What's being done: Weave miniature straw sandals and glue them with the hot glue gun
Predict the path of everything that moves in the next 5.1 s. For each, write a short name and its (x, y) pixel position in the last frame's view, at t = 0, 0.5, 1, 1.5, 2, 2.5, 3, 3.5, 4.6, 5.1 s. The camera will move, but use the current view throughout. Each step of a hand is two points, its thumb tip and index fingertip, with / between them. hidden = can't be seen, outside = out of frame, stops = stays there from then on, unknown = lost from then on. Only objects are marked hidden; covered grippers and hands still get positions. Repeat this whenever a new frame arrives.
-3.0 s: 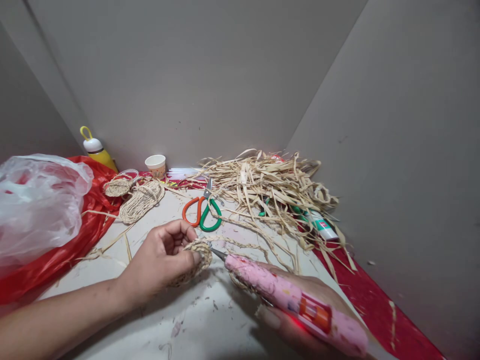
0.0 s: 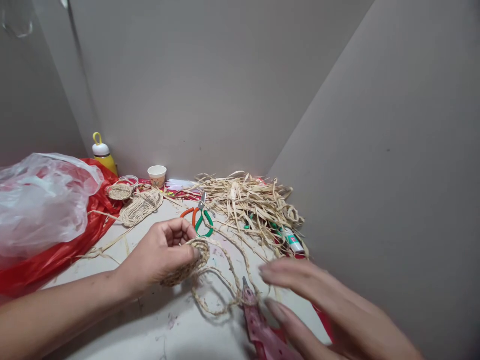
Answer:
woven straw sole with trailing braid: (187, 263) (189, 279) (190, 281) (190, 281) (192, 280) (193, 272) (205, 274) (206, 282) (207, 281) (205, 288)
left hand: (202, 254)/(196, 246) (203, 268)/(199, 257) (204, 272)/(199, 258) (201, 267)/(202, 249) (200, 269)/(202, 253) (202, 252)/(196, 240) (196, 231)/(195, 236) (205, 249)/(200, 252) (192, 239)/(195, 203) (202, 272)/(210, 230)
right hand: (281, 305)/(268, 279) (230, 266)/(216, 262) (228, 269)/(217, 262) (228, 273)/(215, 260) (219, 262)/(216, 263) (206, 269)/(209, 261) (215, 262)/(217, 258) (215, 272)/(215, 270) (216, 272)/(215, 272) (218, 281)/(210, 252)

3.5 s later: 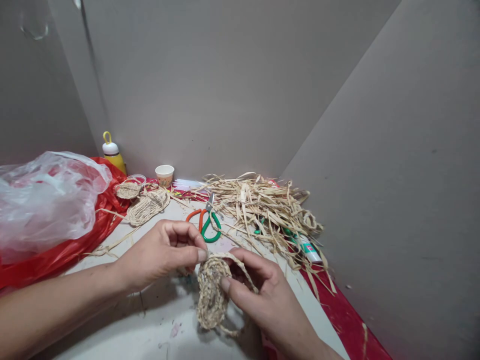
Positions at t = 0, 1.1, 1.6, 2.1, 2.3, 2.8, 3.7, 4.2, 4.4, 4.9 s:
woven straw sole with trailing braid: (212, 292) (213, 289) (211, 298) (198, 297) (194, 295) (195, 293) (197, 293) (192, 274) (196, 272) (238, 281)
left hand: (212, 256)/(205, 258) (198, 244)/(201, 204) (207, 280)/(217, 234) (206, 281)/(214, 248) (212, 277)/(212, 249) (214, 275)/(208, 255) (208, 275)/(208, 260) (207, 248)/(195, 235) (207, 243)/(195, 232) (216, 222)/(217, 202)
right hand: (222, 281)/(221, 279) (223, 280)/(222, 280) (225, 291)/(216, 258) (232, 272)/(224, 270) (230, 271)/(226, 273) (227, 275)/(227, 271) (228, 275)/(223, 276) (216, 274)/(218, 258) (205, 281)/(212, 282) (248, 289)/(255, 304)

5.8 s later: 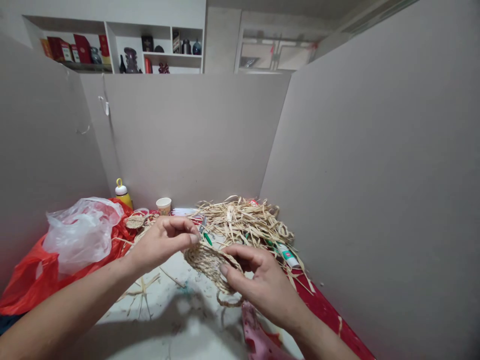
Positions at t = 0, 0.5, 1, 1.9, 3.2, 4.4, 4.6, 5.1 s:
woven straw sole with trailing braid: (210, 263) (210, 260) (207, 259) (220, 238) (220, 245) (223, 256) (223, 257) (224, 263)
left hand: (198, 239)/(198, 244) (198, 242)/(200, 241) (204, 241)/(203, 246) (213, 238)/(210, 239) (209, 234)/(207, 239) (216, 251)/(211, 253) (217, 251)/(211, 253) (218, 254)/(212, 257)
right hand: (224, 270)/(215, 273) (221, 260)/(213, 244) (217, 261)/(214, 251) (233, 236)/(237, 232) (226, 240)/(227, 242) (216, 258)/(211, 251) (216, 258)/(212, 254) (217, 263)/(222, 269)

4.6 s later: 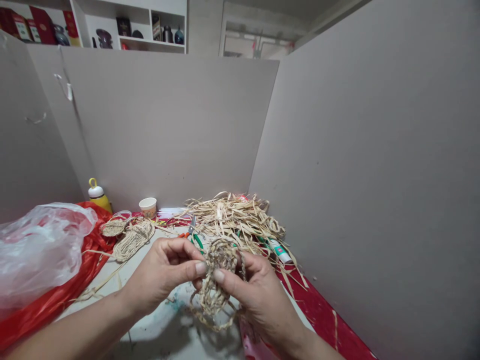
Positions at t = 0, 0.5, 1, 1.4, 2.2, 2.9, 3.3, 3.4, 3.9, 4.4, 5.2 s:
woven straw sole with trailing braid: (217, 275) (218, 283) (216, 276) (218, 270) (215, 260) (206, 254) (210, 258) (210, 259) (207, 264) (208, 256) (210, 260)
left hand: (210, 269)/(202, 271) (210, 272)/(203, 276) (210, 271)/(201, 272) (192, 259)/(202, 261) (207, 273)/(195, 263) (202, 256)/(195, 253) (206, 264)/(200, 261) (208, 268)/(200, 262) (208, 270)/(199, 269) (200, 259)/(199, 253) (197, 256)/(195, 243)
right hand: (208, 278)/(203, 272) (211, 284)/(217, 291) (207, 274)/(207, 274) (211, 267)/(212, 266) (221, 259)/(213, 254) (218, 255)/(224, 265) (217, 259)/(225, 271) (216, 259)/(226, 272) (211, 262)/(224, 278) (216, 255)/(222, 265) (205, 267)/(200, 276)

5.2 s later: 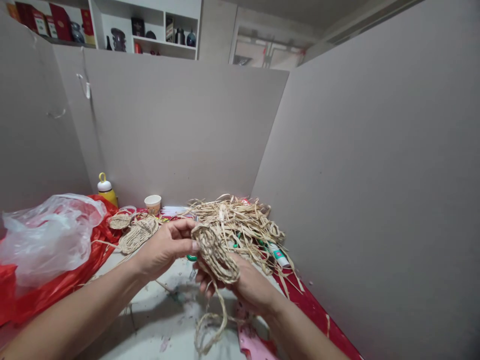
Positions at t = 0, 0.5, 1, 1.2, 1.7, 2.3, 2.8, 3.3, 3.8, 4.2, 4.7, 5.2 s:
woven straw sole with trailing braid: (215, 254) (210, 252) (210, 252) (210, 253) (217, 270) (215, 278) (216, 270) (220, 259) (217, 258) (218, 264) (221, 256) (210, 265)
left hand: (204, 249)/(202, 237) (205, 243)/(201, 229) (199, 226)/(203, 231) (199, 227)/(202, 225) (212, 247)/(213, 249) (217, 257)/(218, 265) (207, 237)/(204, 235) (216, 259)/(215, 234) (213, 257)/(214, 236) (215, 264)/(221, 242) (213, 259)/(217, 235) (208, 256)/(220, 244)
right hand: (211, 259)/(205, 268) (213, 261)/(215, 270) (215, 257)/(224, 275) (214, 261)/(220, 276) (216, 259)/(212, 254) (214, 268)/(218, 282) (219, 253)/(224, 268) (224, 243)/(227, 254) (218, 249)/(220, 252) (222, 246)/(218, 253) (231, 246)/(214, 242) (240, 242)/(237, 215)

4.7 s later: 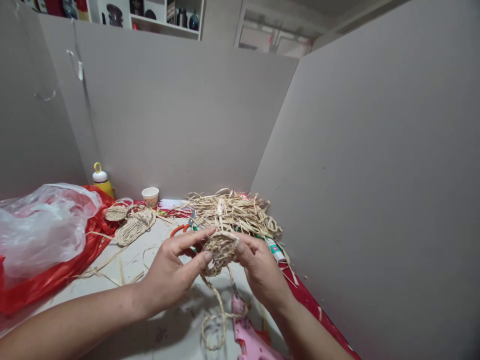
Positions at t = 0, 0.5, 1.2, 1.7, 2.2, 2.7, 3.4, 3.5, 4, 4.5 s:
woven straw sole with trailing braid: (220, 252) (208, 260) (212, 276) (216, 276) (211, 273) (206, 255) (200, 248) (199, 246) (193, 246) (194, 238)
left hand: (211, 254)/(216, 230) (207, 251)/(219, 239) (216, 254)/(214, 248) (217, 258)/(215, 250) (212, 247)/(210, 249) (198, 227)/(195, 230) (206, 238)/(204, 239) (204, 235)/(202, 238) (204, 234)/(202, 230) (208, 240)/(211, 224)
right hand: (231, 242)/(213, 237) (240, 238)/(238, 210) (217, 262)/(222, 277) (214, 261)/(231, 284) (218, 257)/(214, 263) (212, 269)/(211, 237) (208, 259)/(209, 238) (208, 259)/(210, 242) (204, 265)/(209, 239) (209, 253)/(212, 246)

